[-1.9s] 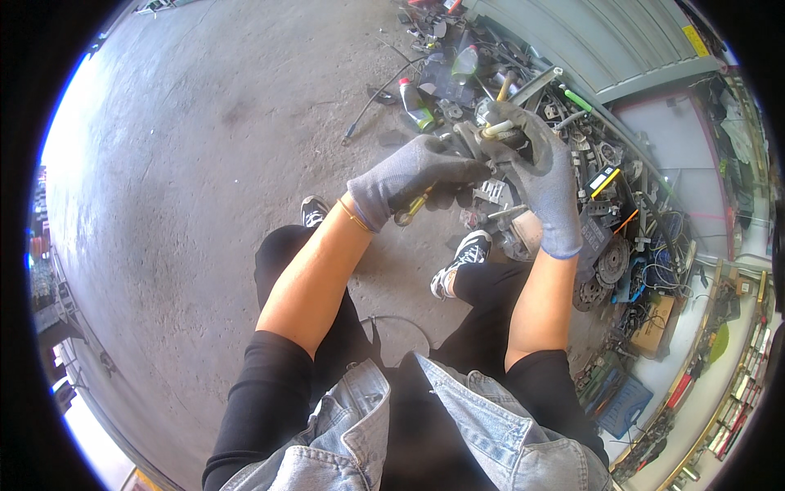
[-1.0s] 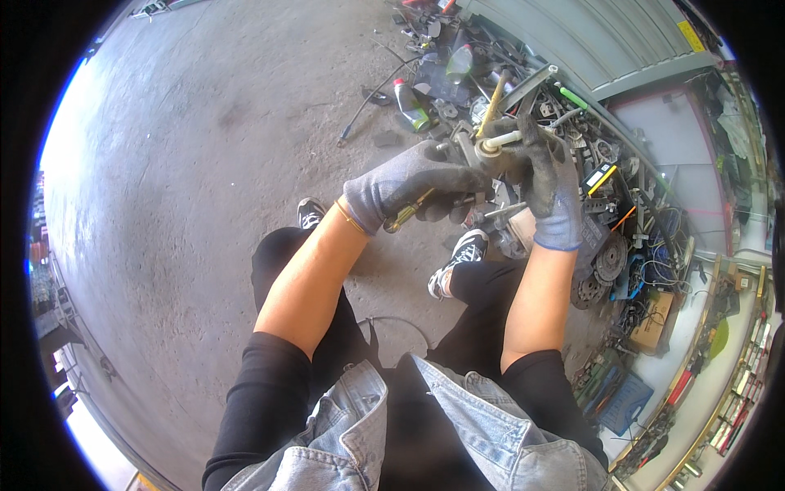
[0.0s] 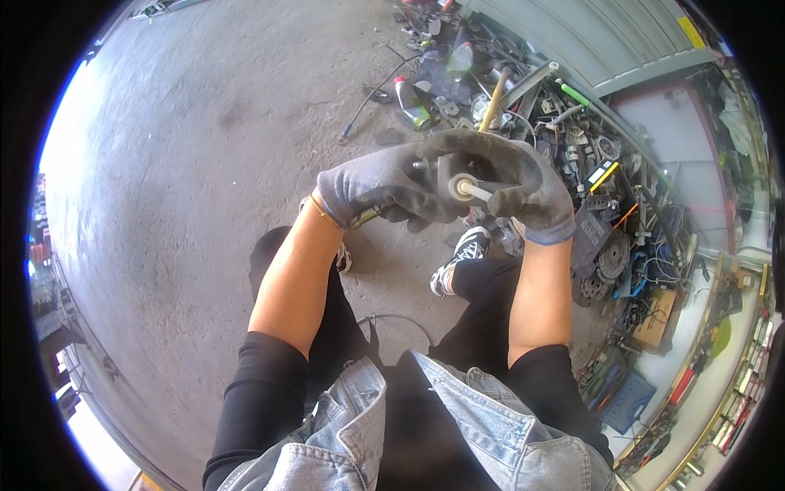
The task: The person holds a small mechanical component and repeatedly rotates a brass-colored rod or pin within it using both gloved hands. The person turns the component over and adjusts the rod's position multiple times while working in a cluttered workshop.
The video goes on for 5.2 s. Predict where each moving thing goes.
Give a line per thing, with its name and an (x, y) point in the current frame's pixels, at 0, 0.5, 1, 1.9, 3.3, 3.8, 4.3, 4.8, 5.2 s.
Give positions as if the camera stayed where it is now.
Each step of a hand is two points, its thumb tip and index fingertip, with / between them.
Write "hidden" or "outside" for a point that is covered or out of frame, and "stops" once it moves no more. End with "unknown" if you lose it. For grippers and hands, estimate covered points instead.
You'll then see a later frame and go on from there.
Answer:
metal cylinder component with push rod: (457, 184) (467, 177) (465, 158) (463, 147) (463, 150) (463, 152) (463, 155) (462, 147) (454, 134)
yellow-handled pliers: (367, 216) (382, 214) (400, 214) (400, 209) (393, 208) (403, 216) (393, 216) (393, 209) (399, 200)
left hand: (431, 210)/(453, 171) (448, 201)/(460, 166) (478, 187)/(474, 181) (477, 167)/(461, 180) (472, 179)/(456, 180) (479, 186)/(460, 191) (473, 187)/(457, 186) (474, 178)/(456, 178) (470, 157)/(458, 166)
right hand: (496, 211)/(437, 144) (475, 220)/(456, 146) (461, 162)/(462, 121) (485, 138)/(476, 117) (470, 167)/(472, 119) (462, 125)/(467, 99) (475, 133)/(464, 107) (479, 163)/(480, 122) (472, 143)/(477, 118)

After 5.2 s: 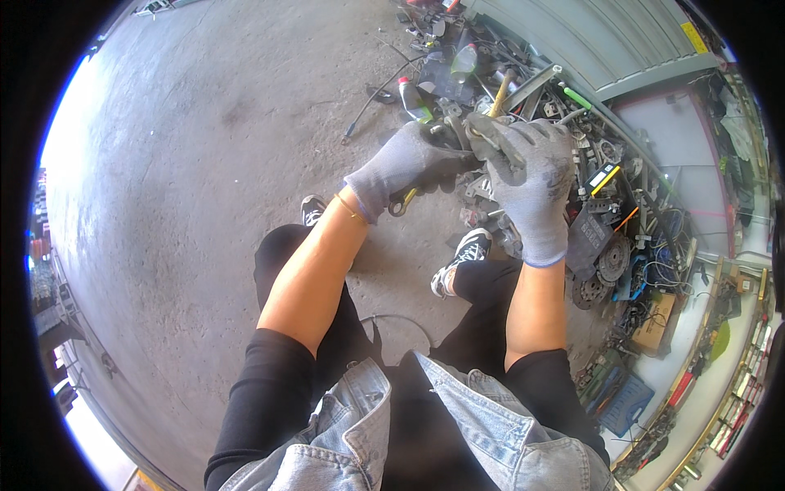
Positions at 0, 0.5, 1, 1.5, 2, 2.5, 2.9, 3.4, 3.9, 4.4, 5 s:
metal cylinder component with push rod: (460, 135) (470, 145) (476, 159) (475, 158) (487, 165) (474, 146) (468, 140) (469, 144) (476, 159) (478, 162) (476, 152)
yellow-handled pliers: (405, 200) (407, 208) (405, 216) (412, 220) (412, 220) (402, 207) (402, 201) (401, 207) (404, 215) (410, 218) (404, 211)
left hand: (476, 159)/(464, 168) (485, 170)/(468, 175) (487, 190)/(469, 190) (497, 197)/(483, 198) (492, 200)/(472, 205) (490, 179)/(473, 178) (483, 170)/(467, 171) (479, 176)/(464, 176) (481, 195)/(477, 188) (489, 201)/(469, 203) (486, 183)/(468, 179)
right hand: (478, 145)/(484, 120) (487, 167)/(487, 120) (486, 186)/(488, 135) (489, 158)/(483, 129) (506, 133)/(499, 103) (490, 165)/(490, 119) (494, 154)/(502, 122) (490, 175)/(496, 120) (483, 178)/(485, 127) (491, 143)/(486, 112) (507, 146)/(498, 112)

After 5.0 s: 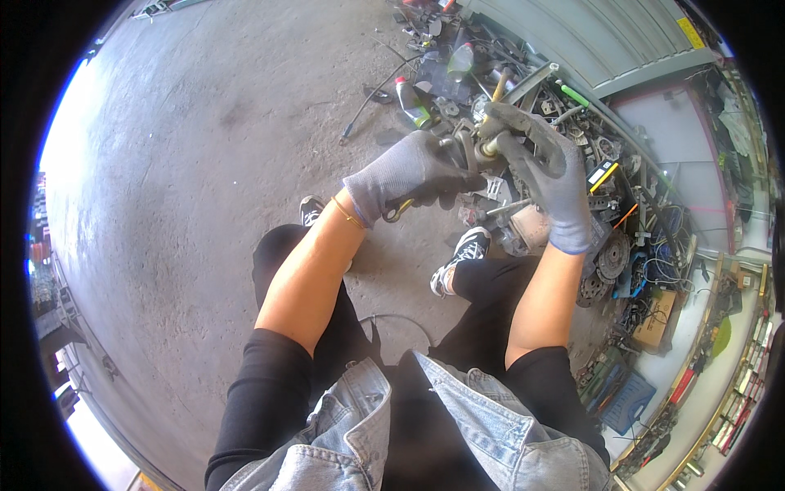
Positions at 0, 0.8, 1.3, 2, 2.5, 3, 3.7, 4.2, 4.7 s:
metal cylinder component with push rod: (471, 150) (455, 135) (463, 147) (457, 154) (467, 155) (464, 146) (450, 148) (448, 147) (443, 137)
yellow-handled pliers: (400, 210) (395, 200) (400, 199) (400, 202) (416, 202) (405, 201) (387, 200) stops
left hand: (481, 181)/(464, 177) (469, 162)/(456, 164) (474, 175)/(466, 177) (470, 185)/(463, 191) (472, 184)/(465, 180) (461, 173)/(445, 168) (455, 189)/(456, 182) (454, 181)/(457, 176) (450, 156)/(438, 170)
right hand: (502, 144)/(493, 110) (481, 147)/(481, 121) (489, 168)/(495, 126) (466, 170)/(475, 144) (477, 138)/(478, 100) (473, 126)/(472, 110) (475, 163)/(473, 123) (475, 157)/(478, 129) (461, 138)/(478, 130)

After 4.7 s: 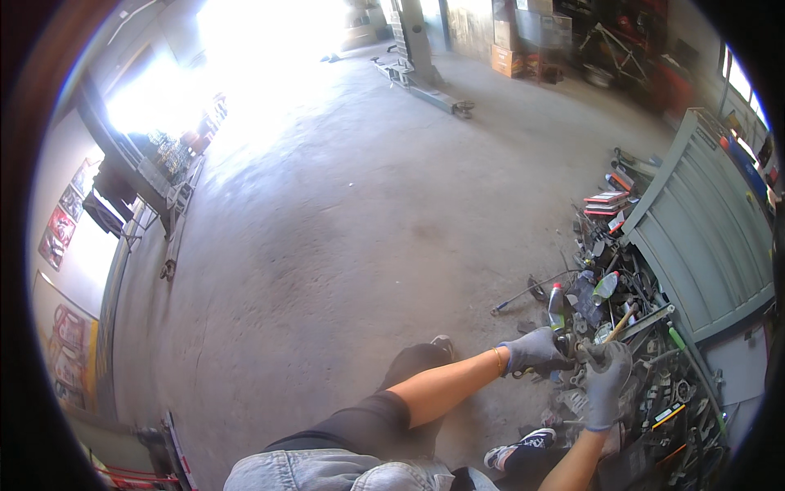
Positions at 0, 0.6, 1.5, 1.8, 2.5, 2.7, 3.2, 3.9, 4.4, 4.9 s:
metal cylinder component with push rod: (575, 349) (579, 356) (585, 362) (580, 360) (580, 355) (577, 356) (574, 353) (571, 366) stops
yellow-handled pliers: (522, 372) (525, 373) hidden hidden (520, 375) (517, 375) (519, 377) (513, 380) stops
left hand: (576, 363)/(562, 369) (575, 373)/(567, 374) (575, 384)/(568, 373) (575, 378)/(556, 376) (576, 380)/(566, 376) (573, 382)/(562, 377) (571, 366)/(560, 370) (562, 390)/(561, 383) stops
right hand: (585, 354)/(598, 352) (586, 373)/(598, 354) (602, 352)/(607, 334) (598, 354)/(602, 337) (585, 368)/(603, 339) (588, 365)/(601, 344) (573, 359)/(585, 337) (577, 375)/(587, 350) (587, 353)/(592, 336) (578, 384)/(592, 349)

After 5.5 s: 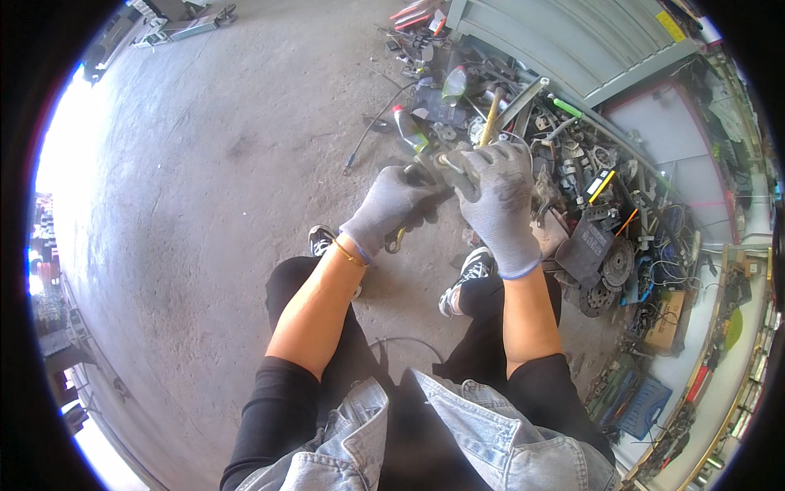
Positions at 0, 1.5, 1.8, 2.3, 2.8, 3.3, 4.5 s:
metal cylinder component with push rod: (432, 172) (452, 192) (439, 182) (429, 169) (437, 178) (440, 186) (440, 164)
left hand: (449, 186)/(439, 196) (465, 222)/(452, 216) (452, 207)/(440, 209) (445, 191)/(433, 200) (453, 204)/(438, 206) (460, 217)/(447, 213) (450, 183)/(438, 196)
right hand: (452, 174)/(452, 155) (467, 158)/(460, 134) (452, 183)/(445, 152) (448, 173)/(451, 143) (458, 195)/(456, 146) (443, 182)/(445, 145) (462, 170)/(460, 147)

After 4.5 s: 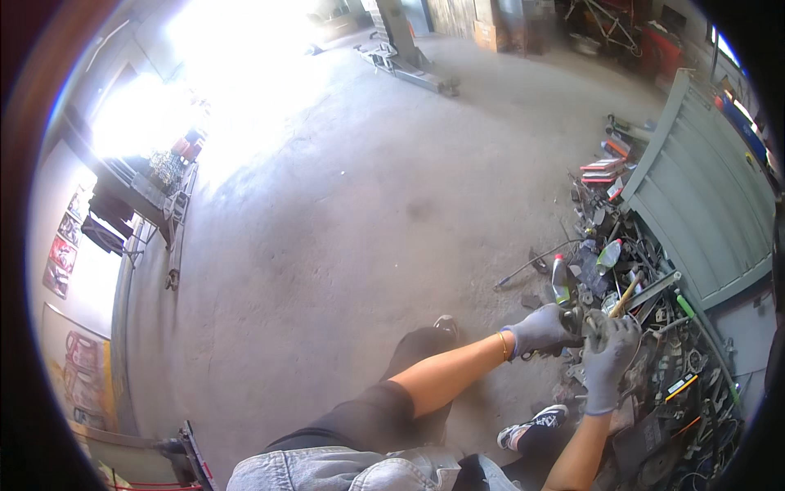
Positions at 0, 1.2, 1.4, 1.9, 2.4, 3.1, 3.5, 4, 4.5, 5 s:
metal cylinder component with push rod: (581, 322) (582, 343) (582, 340) (581, 329) (580, 328) (584, 346) (583, 341) (574, 339) (574, 330) (572, 325)
yellow-handled pliers: (531, 355) hidden hidden (524, 353) (523, 354) (527, 367) (531, 372) (523, 363) (514, 354) (516, 355)
left hand: (582, 339)/(568, 345) (577, 364)/(565, 358) (576, 360)/(564, 354) (579, 350)/(568, 351) (580, 346)/(569, 347) (583, 368)/(566, 367) (585, 364)/(569, 365) (566, 360)/(561, 353) (574, 354)/(562, 349) (575, 347)/(560, 349)
right hand: (594, 333)/(600, 315) (597, 327)/(603, 308) (604, 329)/(606, 308) (587, 341)/(601, 313) (591, 333)/(609, 312) (588, 358)/(599, 331) (589, 336)/(600, 315) (598, 333)/(600, 311) (588, 339)/(600, 316) (576, 350)/(588, 316)

